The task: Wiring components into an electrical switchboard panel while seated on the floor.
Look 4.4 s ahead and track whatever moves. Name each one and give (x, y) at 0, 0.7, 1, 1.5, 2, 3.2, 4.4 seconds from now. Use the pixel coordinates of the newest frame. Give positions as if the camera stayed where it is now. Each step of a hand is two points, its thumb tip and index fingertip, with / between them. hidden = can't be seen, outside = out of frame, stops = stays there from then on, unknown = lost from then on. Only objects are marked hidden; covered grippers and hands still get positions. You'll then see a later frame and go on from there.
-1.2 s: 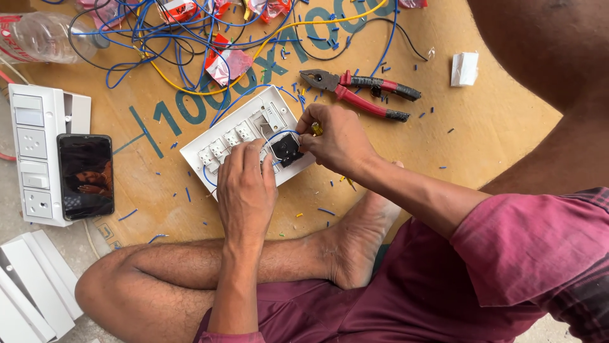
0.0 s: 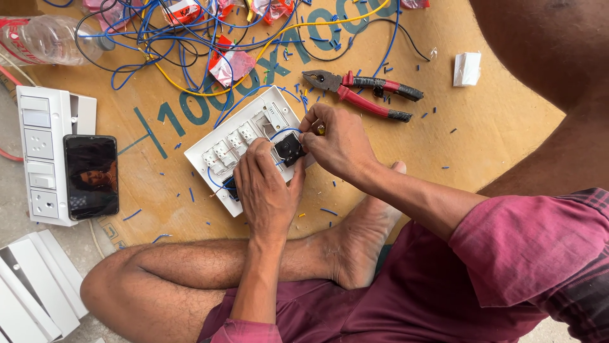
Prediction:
yellow-handled screwdriver: (321, 130) (322, 134) (323, 132) (323, 133) hidden (291, 145) (286, 168)
left hand: (303, 159)/(269, 141) (301, 158)/(267, 139) (300, 158)/(268, 139) (302, 159)/(268, 139) (300, 161)/(281, 135) (289, 167)/(285, 154) (291, 167)/(287, 150)
right hand: (302, 135)/(306, 133) (308, 145)/(307, 135) (305, 141)/(307, 133) (305, 141)/(307, 133) (307, 143)/(306, 135) (291, 147)/(281, 131) (303, 175)/(282, 169)

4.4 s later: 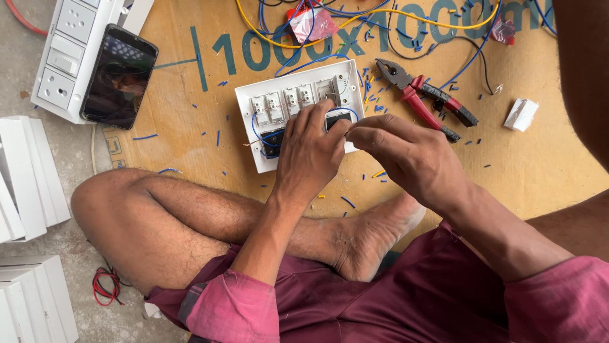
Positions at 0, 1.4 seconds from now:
right hand: (367, 150)/(353, 136) (354, 147)/(344, 116)

